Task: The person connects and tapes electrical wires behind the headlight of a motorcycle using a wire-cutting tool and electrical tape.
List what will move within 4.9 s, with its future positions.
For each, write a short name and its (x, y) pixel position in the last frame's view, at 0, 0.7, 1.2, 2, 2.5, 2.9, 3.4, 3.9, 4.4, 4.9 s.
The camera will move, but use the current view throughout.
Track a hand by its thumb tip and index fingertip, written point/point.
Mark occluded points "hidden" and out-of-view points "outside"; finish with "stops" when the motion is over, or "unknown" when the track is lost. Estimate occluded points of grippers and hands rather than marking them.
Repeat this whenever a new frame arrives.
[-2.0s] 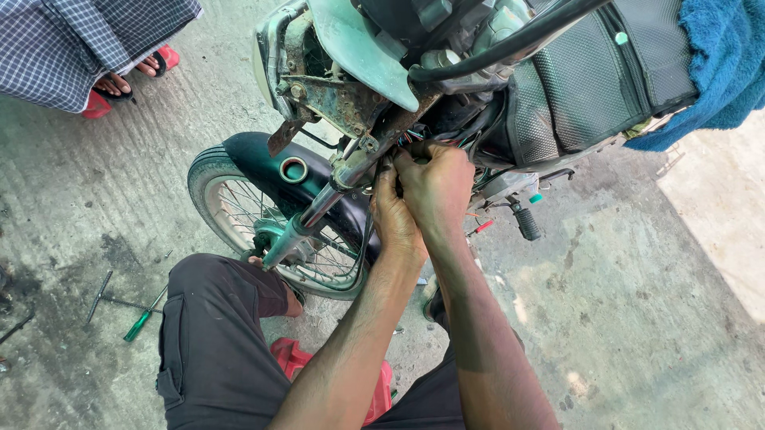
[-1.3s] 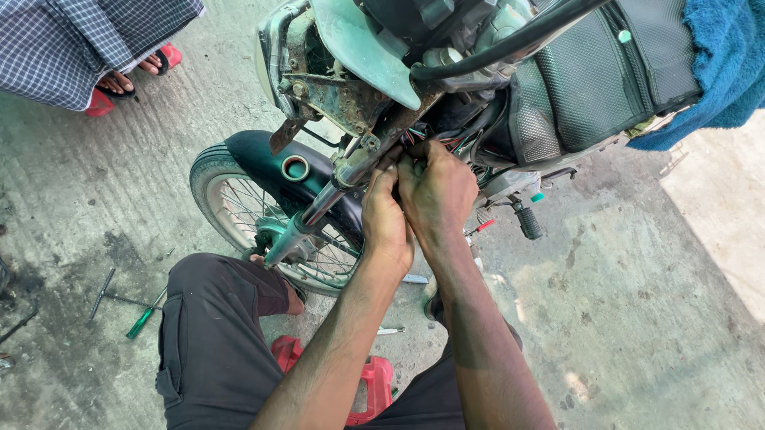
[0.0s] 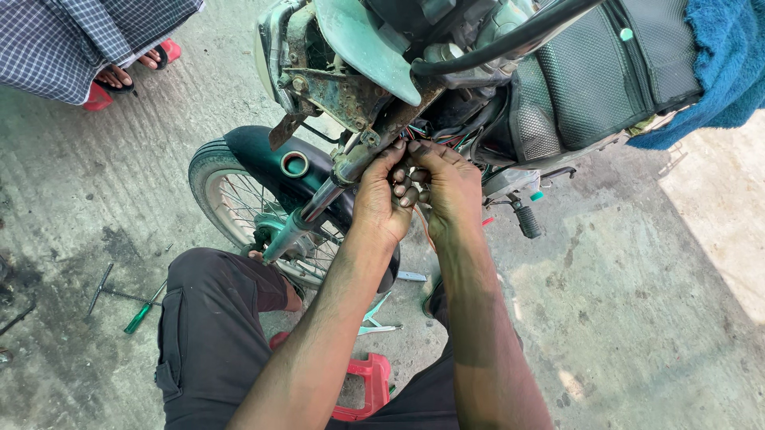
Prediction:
length of orange wire: (417, 219) (407, 202) (399, 190) (402, 208) (405, 219) (404, 176) (406, 167) (413, 155) (400, 180) (402, 166)
left hand: (398, 142)/(395, 153) (398, 166)/(394, 147) (378, 156)/(391, 145) (383, 166)/(397, 150) (397, 151)/(400, 152) (399, 159)/(401, 154) (400, 161)/(404, 159) (397, 150)/(399, 162) (387, 152)/(398, 153) (382, 178)/(387, 155)
right hand: (417, 146)/(413, 145) (397, 155)/(396, 152) (400, 153)/(403, 150) (399, 157)/(408, 155) (411, 149)/(417, 139) (421, 143)/(427, 144) (408, 135)/(408, 142) (427, 128)/(417, 126) (405, 148)/(410, 139) (399, 152)/(408, 146)

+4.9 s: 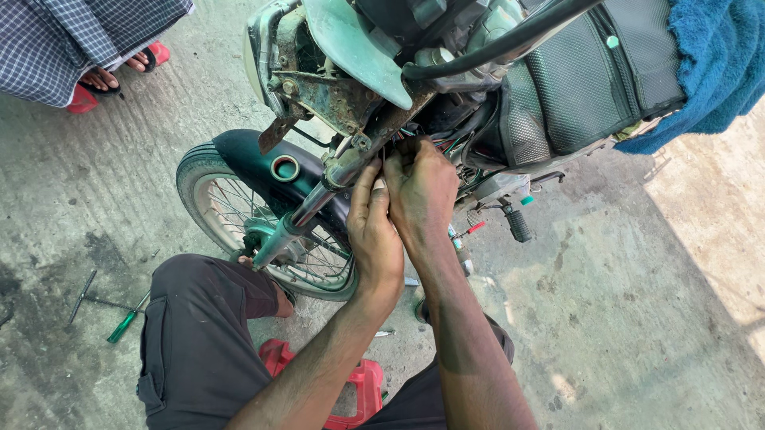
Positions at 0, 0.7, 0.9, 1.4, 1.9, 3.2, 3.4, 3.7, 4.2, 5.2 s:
length of orange wire: (396, 171) (397, 150) (395, 199) (395, 232) (390, 216) (394, 232) (400, 196) (418, 205) (453, 196) (465, 186)
left hand: (376, 184)/(381, 160) (385, 149)/(397, 144) (387, 158)/(396, 155) (385, 162)/(389, 163) (392, 167)/(396, 170) (355, 233)/(368, 232) (387, 194)/(392, 188) (403, 171)/(410, 166) (413, 182)/(421, 160) (423, 167)/(428, 168)
right hand: (393, 157)/(402, 152) (396, 165)/(401, 161) (414, 155)/(414, 145) (404, 146)/(398, 152) (395, 148)/(401, 149) (395, 175)/(382, 193) (407, 201)/(394, 222) (440, 228)/(429, 248) (479, 242)/(467, 254) (490, 222)/(495, 215)

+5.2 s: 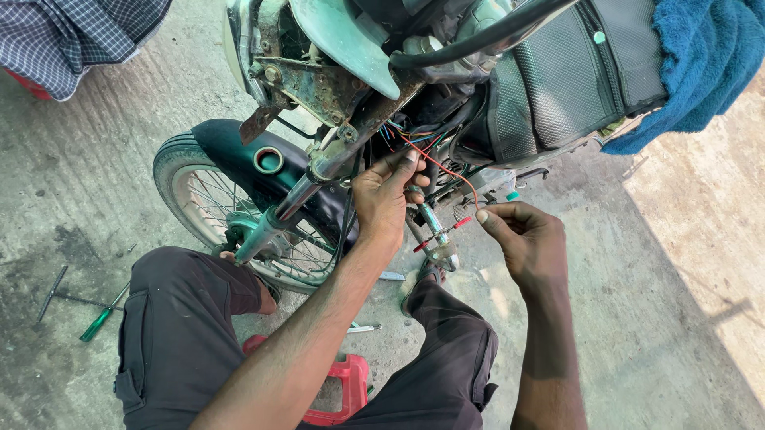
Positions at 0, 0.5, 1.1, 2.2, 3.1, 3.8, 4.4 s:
length of orange wire: (455, 176) (422, 165) stops
right hand: (479, 212)/(484, 206) (433, 171)/(429, 160) (432, 164)/(427, 147) (434, 167)/(431, 167) stops

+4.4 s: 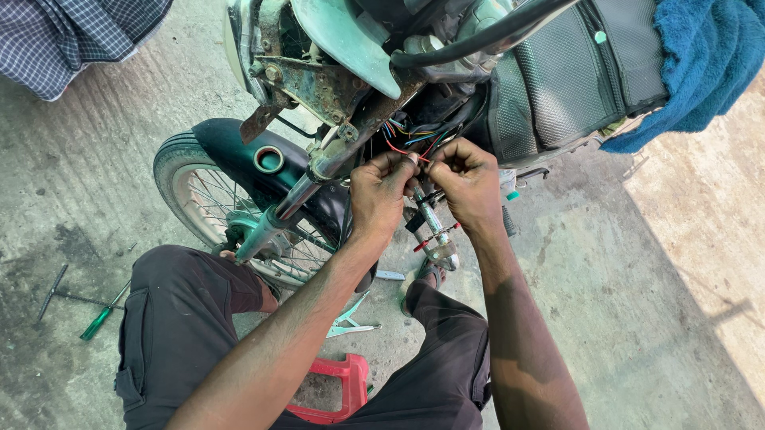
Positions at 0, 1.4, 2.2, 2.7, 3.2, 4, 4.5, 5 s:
red-handled wire cutters: (439, 235) (469, 225) (416, 203) (419, 216) stops
length of orange wire: (422, 160) (454, 176) (456, 178) (447, 186) (450, 184) (443, 187) (444, 195) (435, 211)
left hand: (416, 157)/(420, 166) (415, 176)/(420, 165) (411, 169)/(416, 165) (413, 175)/(423, 170) (414, 169)/(428, 178) (398, 179)/(422, 181) (402, 181)/(420, 185) (404, 181)/(419, 187)
right hand: (433, 166)/(435, 165) (428, 239)/(463, 203) (401, 215)/(423, 175) (411, 238)/(408, 223) (412, 233)/(405, 216) (408, 235)/(395, 219) (408, 232)/(409, 223) (400, 231)/(399, 220)

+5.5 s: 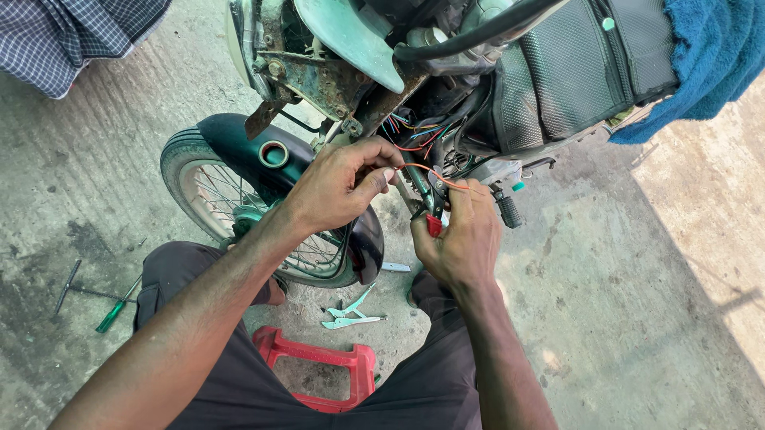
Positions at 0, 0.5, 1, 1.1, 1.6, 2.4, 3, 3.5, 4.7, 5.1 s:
red-handled wire cutters: (435, 217) (414, 232) (346, 200) (345, 198) (339, 195) (338, 190) (389, 262) (630, 212) (420, 206) (420, 199)
length of orange wire: (440, 178) (302, 196) (269, 194) (269, 191) (272, 178) (281, 170) (330, 255) (598, 156) (615, 12) (615, 12)
left hand: (394, 174)/(404, 157) (354, 165)/(350, 151) (303, 167)/(314, 162) (302, 162)/(310, 163) (297, 154)/(308, 161) (299, 150)/(312, 166) (357, 250)/(365, 252) (341, 239)/(354, 246) (408, 164)/(407, 163) (413, 159)/(406, 159)
right hand: (423, 217)/(441, 190) (394, 240)/(407, 209) (335, 214)/(322, 191) (334, 212)/(322, 197) (331, 200)/(310, 187) (341, 175)/(319, 183) (367, 261)/(369, 257) (613, 187)/(606, 197) (414, 218)/(425, 191) (414, 209)/(430, 185)

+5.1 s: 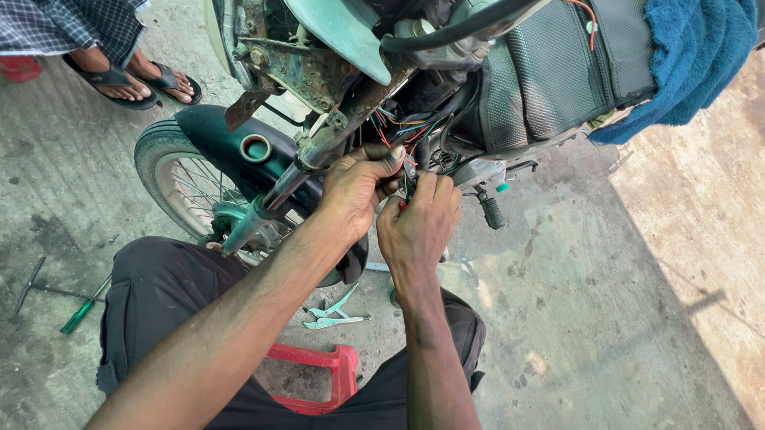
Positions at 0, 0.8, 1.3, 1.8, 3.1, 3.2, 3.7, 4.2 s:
red-handled wire cutters: (406, 189) (406, 185) (395, 196) (392, 194) (409, 243) (409, 243) (409, 243) hidden
left hand: (398, 154)/(391, 154) (396, 155)/(393, 152) (382, 142)/(386, 138) (385, 147)/(387, 142) (381, 142)/(383, 133) (379, 141)/(381, 131) (409, 143)/(412, 145) (411, 146)/(415, 154)
right hand: (399, 203)/(415, 180) (398, 197)/(411, 187) (384, 200)/(384, 199) (380, 191)/(377, 184) (423, 170)/(440, 149) (414, 154)/(426, 136) (425, 159)/(422, 155) (423, 162)/(417, 156)

